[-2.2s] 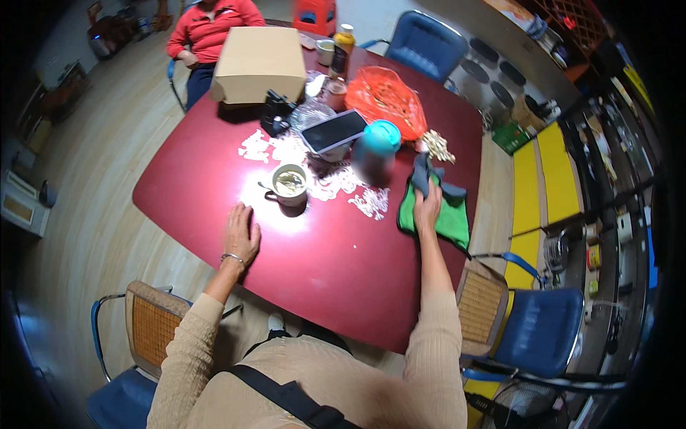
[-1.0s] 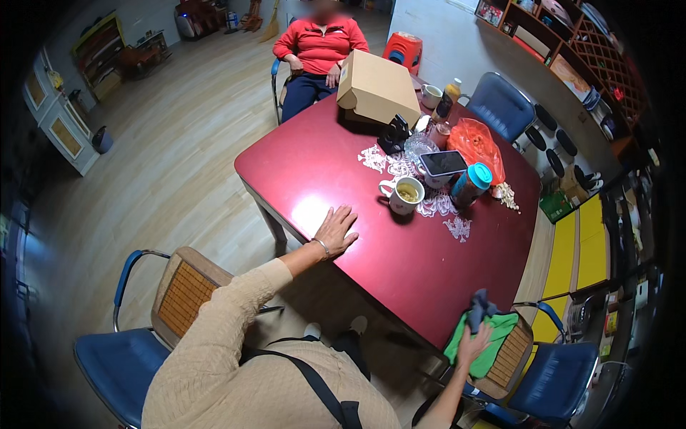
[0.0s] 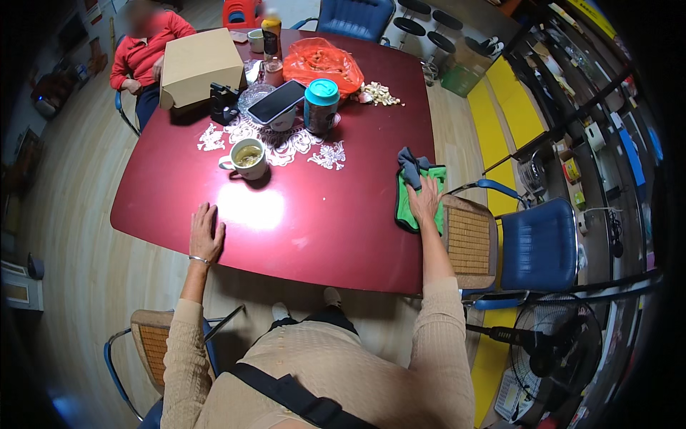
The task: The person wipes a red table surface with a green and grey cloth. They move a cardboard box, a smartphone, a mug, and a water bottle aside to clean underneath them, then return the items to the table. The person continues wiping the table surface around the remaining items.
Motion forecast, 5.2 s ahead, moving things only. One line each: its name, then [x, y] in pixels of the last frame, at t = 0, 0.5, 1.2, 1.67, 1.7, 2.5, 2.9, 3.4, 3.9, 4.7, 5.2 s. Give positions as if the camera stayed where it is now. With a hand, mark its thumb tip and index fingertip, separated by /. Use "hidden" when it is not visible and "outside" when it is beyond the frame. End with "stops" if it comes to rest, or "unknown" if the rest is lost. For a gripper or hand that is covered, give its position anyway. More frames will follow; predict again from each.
green and grey cloth: [419, 191] [408, 165] [397, 155] [351, 256] [350, 246] [346, 233] [324, 261] [329, 178] [403, 212] [312, 242] [314, 246]
left hand: [221, 224]/[212, 205] [209, 231]/[203, 218] [209, 231]/[202, 218] [221, 236]/[210, 225] [224, 240]/[214, 228] [240, 258]/[229, 244] [240, 258]/[229, 245] [240, 258]/[231, 244] [241, 257]/[231, 244] [251, 245]/[237, 231] [250, 250]/[240, 237]
right hand: [407, 186]/[419, 175] [391, 171]/[397, 154] [379, 164]/[380, 144] [356, 278]/[333, 257] [354, 267]/[332, 243] [356, 229]/[342, 204] [327, 281]/[301, 258] [330, 196]/[313, 171] [398, 227]/[395, 200] [317, 261]/[295, 242] [315, 267]/[291, 247]

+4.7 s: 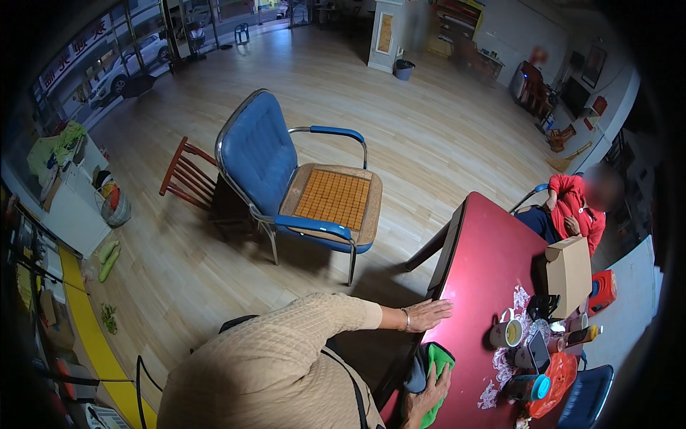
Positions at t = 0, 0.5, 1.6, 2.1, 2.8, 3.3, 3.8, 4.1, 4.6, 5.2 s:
green and grey cloth: [430, 379] [428, 380] [486, 281] [487, 279] [487, 281] [489, 280] [489, 279] [482, 266] [517, 260] [511, 239]
left hand: [434, 324]/[449, 315] [431, 323]/[444, 316] [403, 233]/[399, 245] [434, 230]/[420, 237] [434, 206]/[435, 208] [441, 230]/[446, 236] [444, 211]/[444, 216] [479, 216]/[482, 202] stops
right hand: [412, 379]/[435, 364] [409, 377]/[434, 361] [476, 287]/[494, 271] [476, 284]/[496, 270] [475, 284]/[495, 269] [477, 285]/[497, 269] [478, 282]/[497, 268] [470, 272]/[489, 249] [508, 260]/[523, 246] [500, 241]/[514, 224]

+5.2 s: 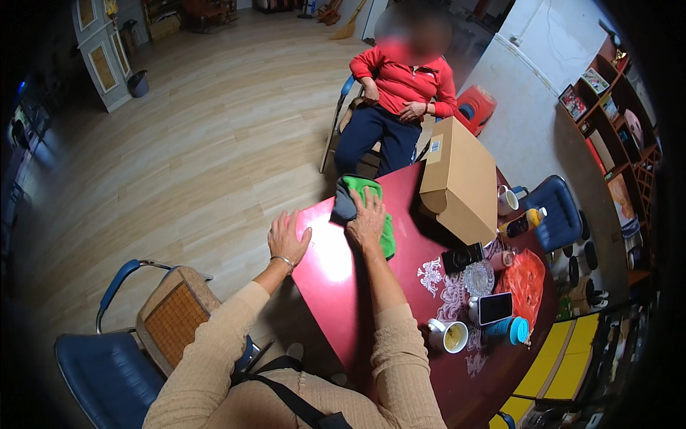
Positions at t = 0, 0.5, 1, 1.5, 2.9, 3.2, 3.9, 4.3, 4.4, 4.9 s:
green and grey cloth: [364, 210] [311, 248] [355, 316] [430, 386] [455, 352] [452, 348] stops
left hand: [308, 230]/[294, 210] [248, 214]/[255, 203] [328, 259]/[322, 237] [424, 318]/[435, 299] [383, 294]/[366, 267] [309, 273]/[295, 262] unknown
right hand: [354, 222]/[353, 190] [305, 262]/[289, 237] [346, 324]/[342, 300] [420, 395]/[429, 374] [442, 360]/[460, 340] [436, 350]/[456, 334] [436, 355]/[454, 337] stops

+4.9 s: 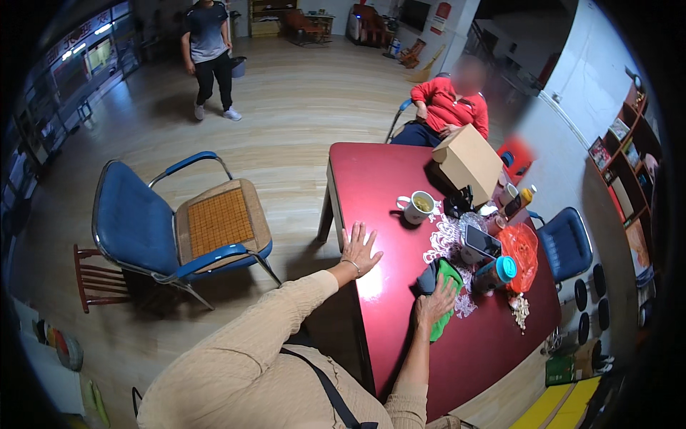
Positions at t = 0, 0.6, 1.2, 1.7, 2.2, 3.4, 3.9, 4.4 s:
green and grey cloth: [439, 291] [445, 306] [462, 320] [440, 358] [411, 365] [452, 377] [430, 391] [408, 400]
right hand: [426, 300]/[443, 275] [438, 315]/[447, 290] [451, 323]/[465, 303] [431, 366]/[443, 344] [407, 378]/[416, 353] [438, 388]/[457, 366] [421, 399]/[438, 379] [397, 407]/[420, 390]

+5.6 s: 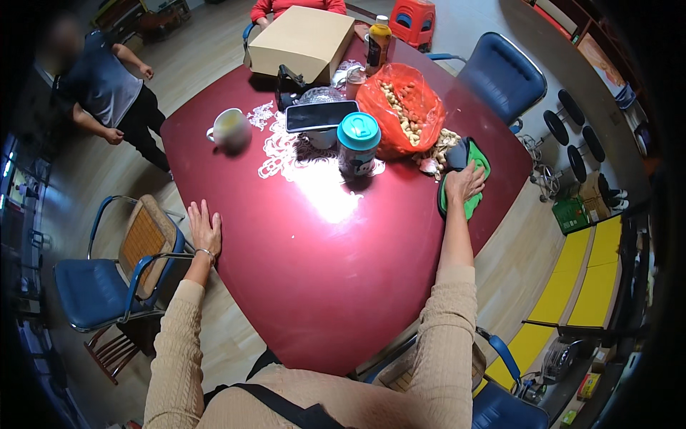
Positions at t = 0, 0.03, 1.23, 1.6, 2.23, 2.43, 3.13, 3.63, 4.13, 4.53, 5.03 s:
green and grey cloth: [465, 172] [465, 171] [475, 214] [471, 205] [442, 201] [398, 259] [337, 296] [390, 259] [309, 293] [291, 304] [383, 262]
right hand: [457, 174]/[473, 162] [460, 174]/[475, 161] [473, 198]/[478, 202] [478, 192]/[488, 196] [443, 216]/[450, 192] [397, 279]/[400, 252] [340, 315]/[339, 287] [379, 276]/[387, 250] [310, 309]/[313, 283] [273, 323]/[279, 287] [355, 265]/[372, 242]

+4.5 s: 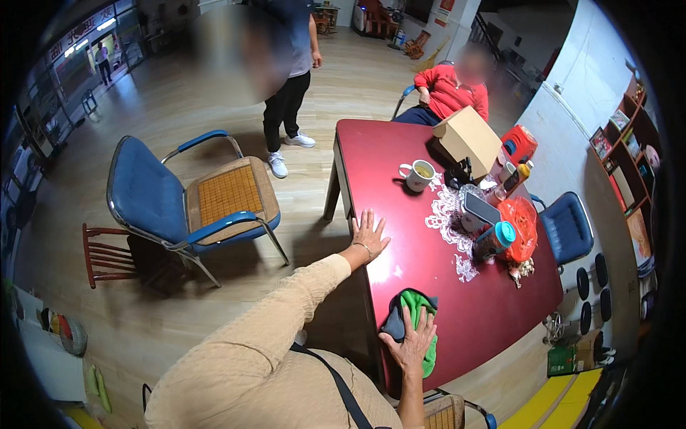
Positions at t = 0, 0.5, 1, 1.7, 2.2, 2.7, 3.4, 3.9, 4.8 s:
green and grey cloth: [412, 325] [473, 322] [452, 351] [487, 338] [386, 311] [467, 348] [496, 329] [387, 305] [404, 278]
right hand: [382, 336]/[409, 309] [451, 318]/[473, 306] [438, 355]/[453, 337] [471, 334]/[488, 325] [369, 323]/[379, 296] [447, 348]/[469, 336] [481, 324]/[499, 315] [366, 309]/[386, 292] [385, 279]/[406, 265]

